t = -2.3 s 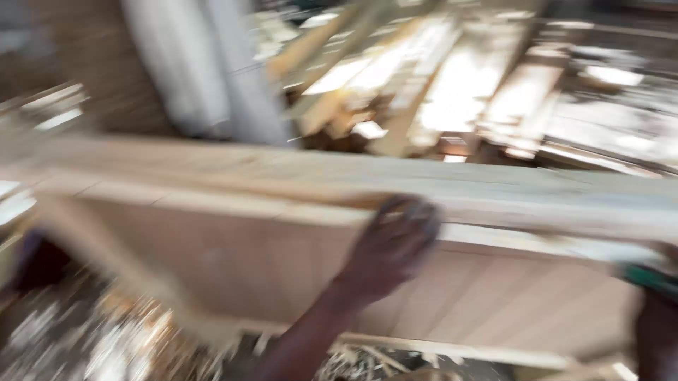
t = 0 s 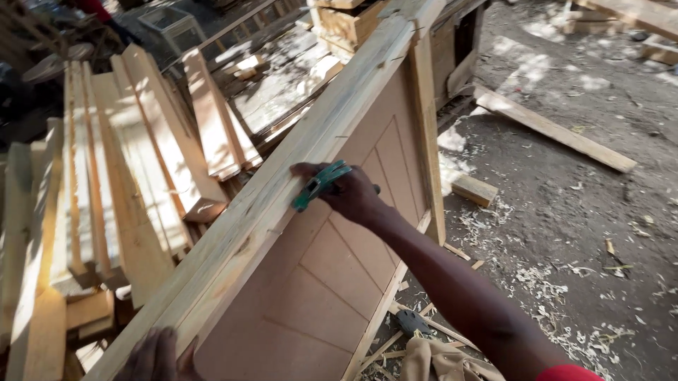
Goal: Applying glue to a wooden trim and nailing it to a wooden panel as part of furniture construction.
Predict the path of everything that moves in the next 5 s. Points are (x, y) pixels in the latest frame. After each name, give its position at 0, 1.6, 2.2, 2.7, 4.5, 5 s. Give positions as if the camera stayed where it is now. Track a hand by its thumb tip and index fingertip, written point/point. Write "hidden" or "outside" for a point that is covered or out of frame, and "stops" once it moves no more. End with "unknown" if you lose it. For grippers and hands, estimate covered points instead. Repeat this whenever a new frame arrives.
green claw hammer: (331, 182) (346, 176) (334, 179) (335, 176) hidden hidden
long wooden trim strip: (267, 235) (297, 220) (269, 250) (275, 242) hidden hidden
right hand: (306, 187)/(296, 171) (336, 176)/(317, 166) (321, 188)/(299, 174) (327, 191)/(301, 179) unknown

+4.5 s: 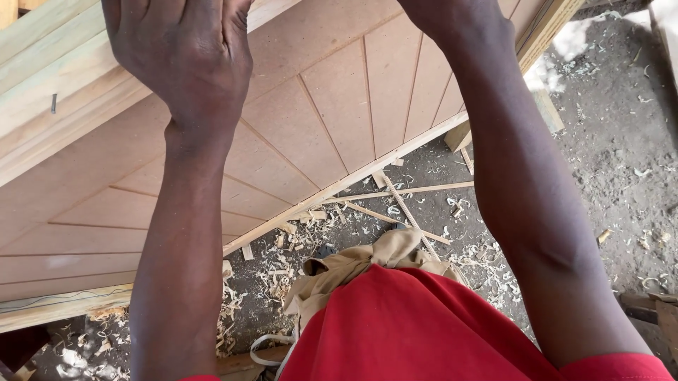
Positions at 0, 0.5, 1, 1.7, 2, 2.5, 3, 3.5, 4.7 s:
green claw hammer: hidden hidden (403, 81) (339, 122) (321, 91) (338, 68) (334, 65) (328, 60) (334, 90)

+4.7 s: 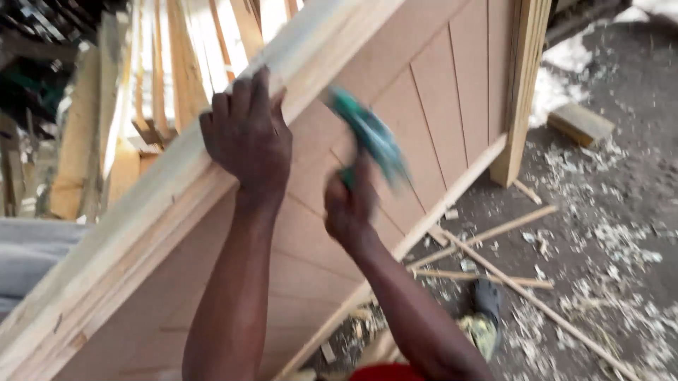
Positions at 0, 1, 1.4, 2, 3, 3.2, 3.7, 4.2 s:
green claw hammer: (358, 143) (326, 129) (335, 132) (479, 310) (213, 274) (199, 264) (233, 283) (251, 274)
long wooden trim strip: (299, 83) (311, 86) (313, 87) (330, 87) stops
left hand: (286, 89)/(264, 75) (295, 106)/(265, 76) (287, 108)/(259, 74) (126, 256)/(97, 240) (151, 230)/(112, 230) (143, 238)/(111, 230) (138, 241)/(109, 230) (134, 247)/(111, 231)
right hand: (317, 150)/(331, 108) (326, 169)/(340, 140) (336, 172)/(345, 136) (487, 334)/(475, 313) (226, 329)/(223, 298) (224, 318)/(220, 289) (226, 321)/(221, 305) (234, 303)/(229, 283)

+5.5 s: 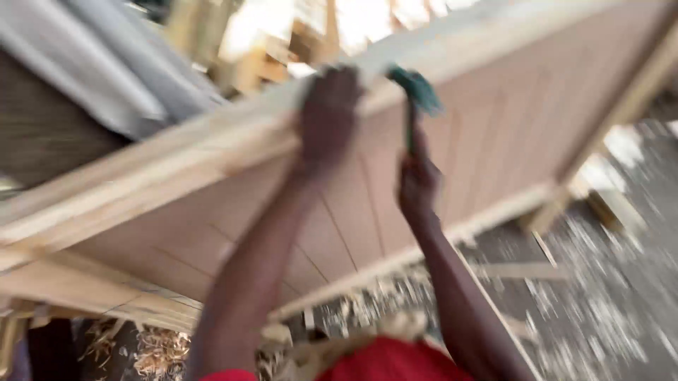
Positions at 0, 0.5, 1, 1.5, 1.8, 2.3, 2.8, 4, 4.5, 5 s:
green claw hammer: (412, 111) (365, 139) (300, 187) (271, 171) (281, 168) (285, 159) (279, 164) (278, 160) (206, 210) (139, 220)
left hand: (370, 79)/(360, 62) (229, 137)/(212, 115) (232, 134)/(220, 113) (233, 135)/(217, 113) (237, 137)/(219, 115) (236, 142)/(221, 114) (231, 145)/(219, 116) (211, 148)/(204, 120) (90, 203)/(47, 190) (25, 219)/(31, 192)
right hand: (408, 149)/(421, 122) (358, 190)/(370, 157) (287, 235)/(301, 208) (264, 217)/(272, 196) (272, 216)/(281, 195) (277, 211)/(289, 188) (273, 208)/(281, 187) (274, 206)/(287, 182) (206, 254)/(209, 229) (143, 273)/(146, 239)

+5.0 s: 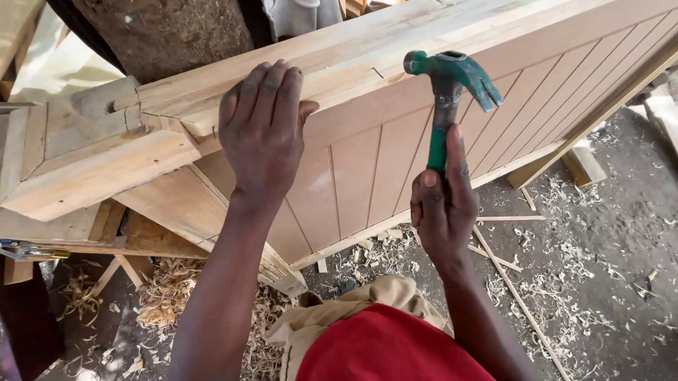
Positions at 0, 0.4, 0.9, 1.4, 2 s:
green claw hammer: (444, 114) (455, 107) (465, 109) (452, 121) (396, 143)
left hand: (318, 103)/(296, 74) (323, 85)/(300, 69) (358, 101)/(344, 58) (348, 103)/(333, 58) (343, 81)/(339, 51)
right hand: (430, 177)/(454, 136) (444, 170)/(464, 127) (460, 170)/(478, 130) (428, 178)/(457, 143) (365, 190)/(394, 168)

